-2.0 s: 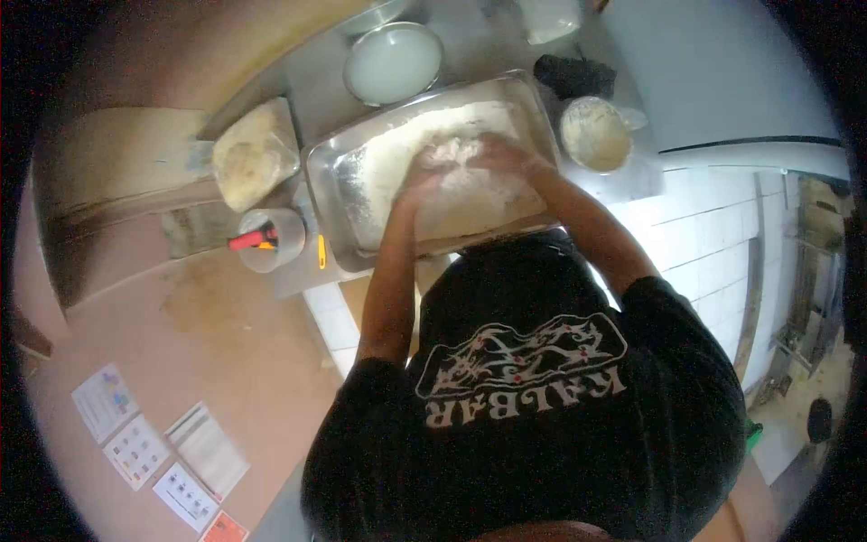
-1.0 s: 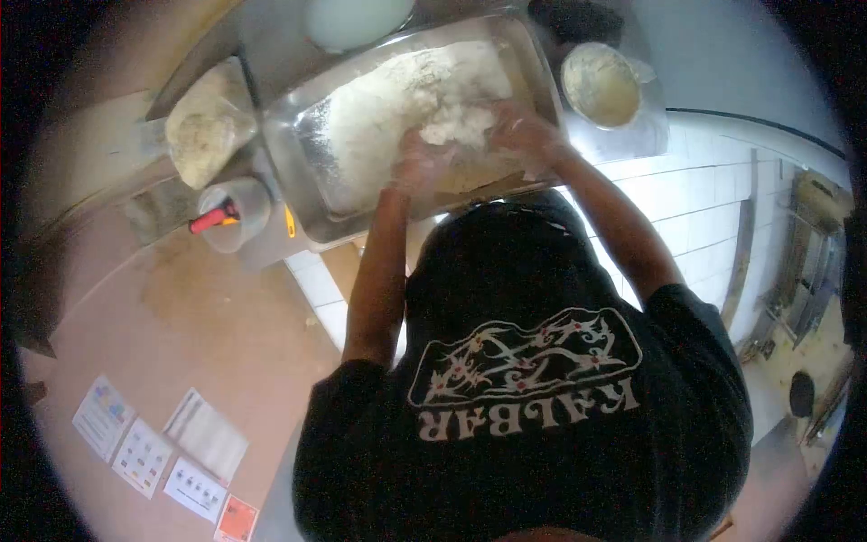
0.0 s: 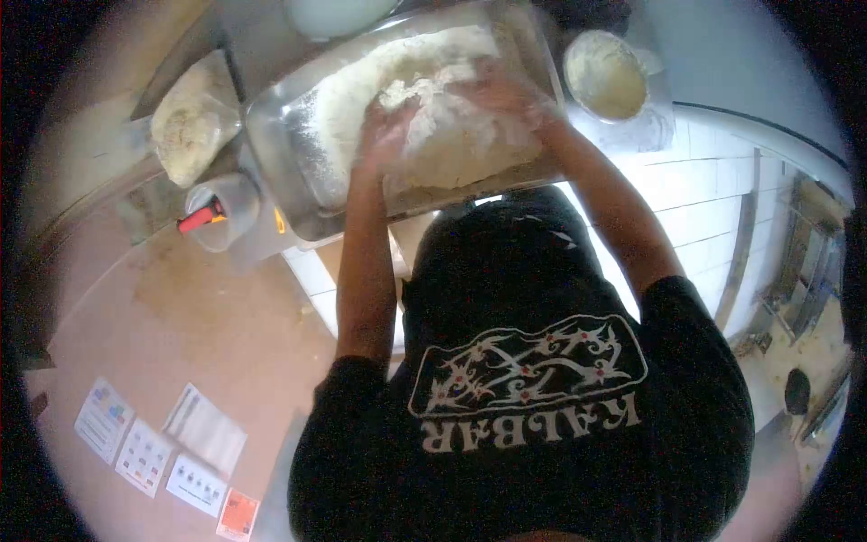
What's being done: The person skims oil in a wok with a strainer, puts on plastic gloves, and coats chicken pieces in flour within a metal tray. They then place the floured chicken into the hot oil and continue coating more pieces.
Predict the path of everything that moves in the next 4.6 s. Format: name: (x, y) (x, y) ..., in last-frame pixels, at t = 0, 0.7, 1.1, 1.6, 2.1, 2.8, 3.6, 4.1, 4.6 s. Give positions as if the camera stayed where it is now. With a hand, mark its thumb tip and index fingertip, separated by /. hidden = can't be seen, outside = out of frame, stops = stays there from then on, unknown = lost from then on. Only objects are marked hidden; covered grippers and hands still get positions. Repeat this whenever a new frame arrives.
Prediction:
heap of floured chicken pieces: (428, 92) (418, 90) (441, 108) (431, 100) (414, 91) (426, 109) (422, 100) (412, 96) (424, 97)
left hand: (411, 101)/(400, 95) (381, 171)/(393, 148) (436, 133)/(429, 121) (384, 118)/(374, 98) (408, 101)/(392, 102) (432, 167)/(433, 152) (376, 127)/(368, 103) (400, 121)/(393, 102) (365, 138)/(358, 133)
right hand: (455, 105)/(456, 76) (475, 140)/(473, 93) (470, 128)/(463, 83) (475, 72)/(472, 41) (440, 99)/(442, 77) (464, 139)/(458, 116) (471, 93)/(452, 55) (425, 119)/(416, 82) (467, 114)/(465, 77)

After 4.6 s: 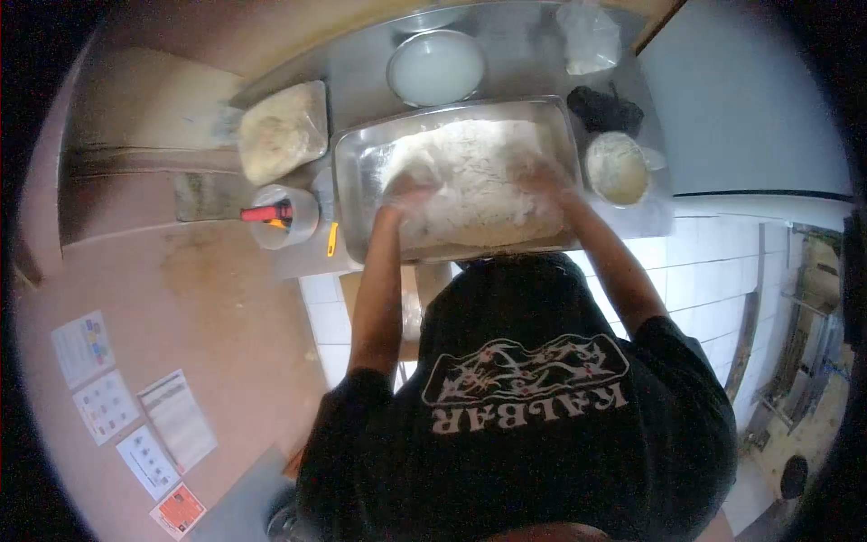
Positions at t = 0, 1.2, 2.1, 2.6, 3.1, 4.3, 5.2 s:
rectangular metal tray of flour: (458, 180) (458, 180) (453, 183) (462, 230) (494, 317) (414, 345) (489, 287)
heap of floured chicken pieces: (477, 173) (477, 173) (477, 173) (474, 220) (500, 313) (399, 340) (495, 274)
left hand: (438, 183)/(429, 181) (439, 195)/(427, 179) (338, 214)/(331, 222) (370, 312)/(368, 319) (469, 441)/(474, 441) (503, 424)/(512, 423) (587, 351)/(589, 360)
right hand: (510, 186)/(512, 159) (528, 165)/(524, 150) (578, 220)/(594, 220) (593, 219)/(596, 203) (560, 239)/(557, 228) (354, 234)/(347, 234) (447, 173)/(434, 168)

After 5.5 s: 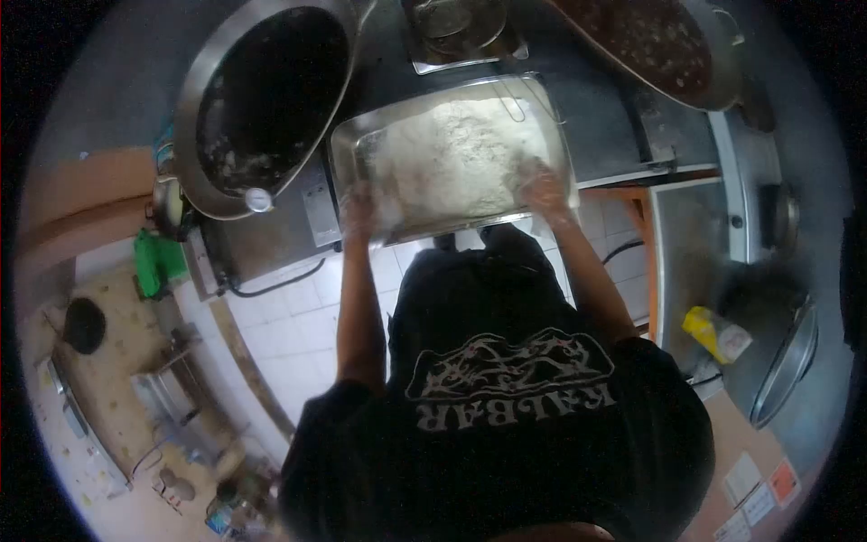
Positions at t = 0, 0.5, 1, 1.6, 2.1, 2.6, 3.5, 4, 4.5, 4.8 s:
heap of floured chicken pieces: (474, 152) (473, 200) (443, 212) (423, 81) (420, 71) (425, 52) (425, 52) (431, 44) (421, 7) (429, 30)
left hand: (370, 195)/(360, 191) (461, 214)/(458, 205) (449, 235)/(441, 194) (397, 103)/(402, 107) (420, 96)/(422, 92) (406, 75)/(408, 73) (395, 102)/(403, 89) (432, 89)/(431, 75) (418, 46)/(422, 32) (414, 55)/(412, 49)
right hand: (520, 180)/(533, 169) (484, 215)/(488, 185) (443, 238)/(467, 197) (456, 118)/(456, 93) (435, 113)/(438, 90) (458, 68)/(465, 60) (484, 96)/(482, 74) (446, 88)/(456, 82) (461, 56)/(461, 51) (476, 84)/(476, 75)

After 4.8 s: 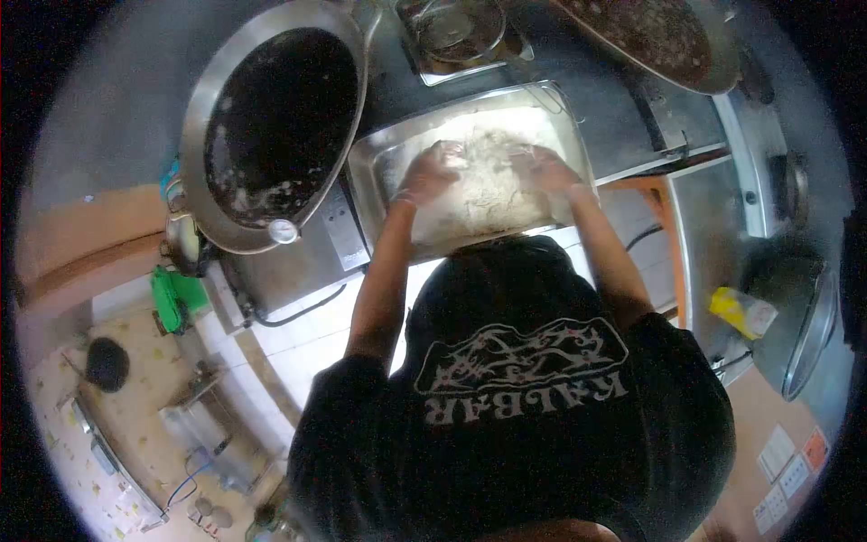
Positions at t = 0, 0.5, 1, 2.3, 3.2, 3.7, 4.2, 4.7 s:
heap of floured chicken pieces: (488, 163) (482, 163) (477, 159) (476, 160) (481, 180) (484, 168) (482, 179) (482, 170)
left hand: (464, 169)/(452, 149) (497, 212)/(493, 192) (448, 178)/(452, 160) (474, 170)/(467, 151) (478, 203)/(468, 170) (451, 183)/(462, 166) (481, 228)/(479, 210) (463, 180)/(458, 146)
right hand: (520, 171)/(516, 153) (501, 209)/(501, 183) (496, 157)/(495, 137) (477, 174)/(478, 147) (492, 192)/(487, 158) (509, 185)/(490, 143) (495, 219)/(487, 195) (532, 184)/(524, 161)

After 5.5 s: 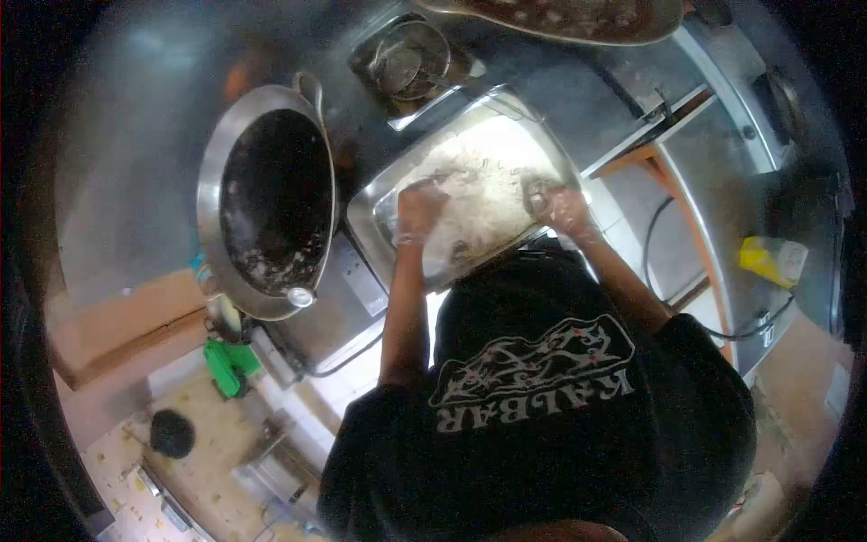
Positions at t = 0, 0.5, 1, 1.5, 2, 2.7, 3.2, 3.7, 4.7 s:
handful of floured chicken pieces: (433, 190) (424, 196) (266, 206) (301, 149) (285, 149) hidden hidden hidden hidden
handful of floured chicken pieces: hidden hidden hidden hidden hidden hidden (482, 179) (482, 176) (440, 180)
left hand: (445, 200)/(439, 192) (433, 207)/(425, 203) (249, 217)/(243, 211) (287, 143)/(279, 127) (284, 152)/(280, 148) (239, 201)/(232, 186) (443, 249)/(435, 235) (418, 263)/(417, 255) (432, 264)/(427, 252)
right hand: (540, 202)/(539, 187) (541, 202)/(539, 185) (533, 201)/(539, 189) (535, 199)/(540, 184) (537, 198)/(538, 184) (505, 201)/(500, 174) (485, 199)/(478, 180) (479, 179)/(475, 161) (428, 179)/(427, 155)

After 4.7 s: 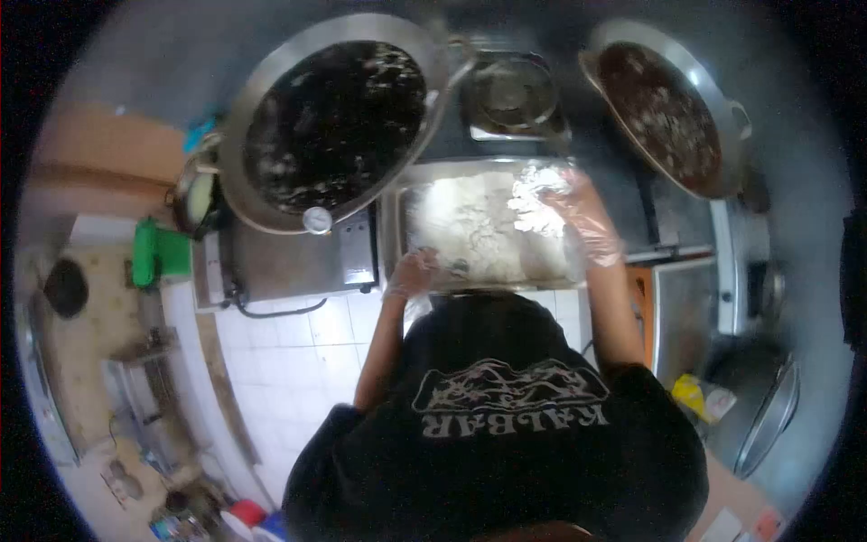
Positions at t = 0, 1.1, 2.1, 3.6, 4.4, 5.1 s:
handful of floured chicken pieces: (538, 201) (255, 171) hidden hidden hidden hidden
handful of floured chicken pieces: hidden hidden hidden (497, 213) (484, 215) (345, 156)
left hand: (434, 266)/(433, 253) (430, 269)/(431, 263) (417, 269)/(414, 259) (494, 228)/(489, 199) (480, 225)/(474, 217) (338, 159)/(331, 134)
right hand: (534, 194)/(536, 175) (247, 166)/(240, 164) (303, 56)/(309, 48) (492, 225)/(500, 201) (544, 244)/(555, 227) (540, 246)/(548, 229)

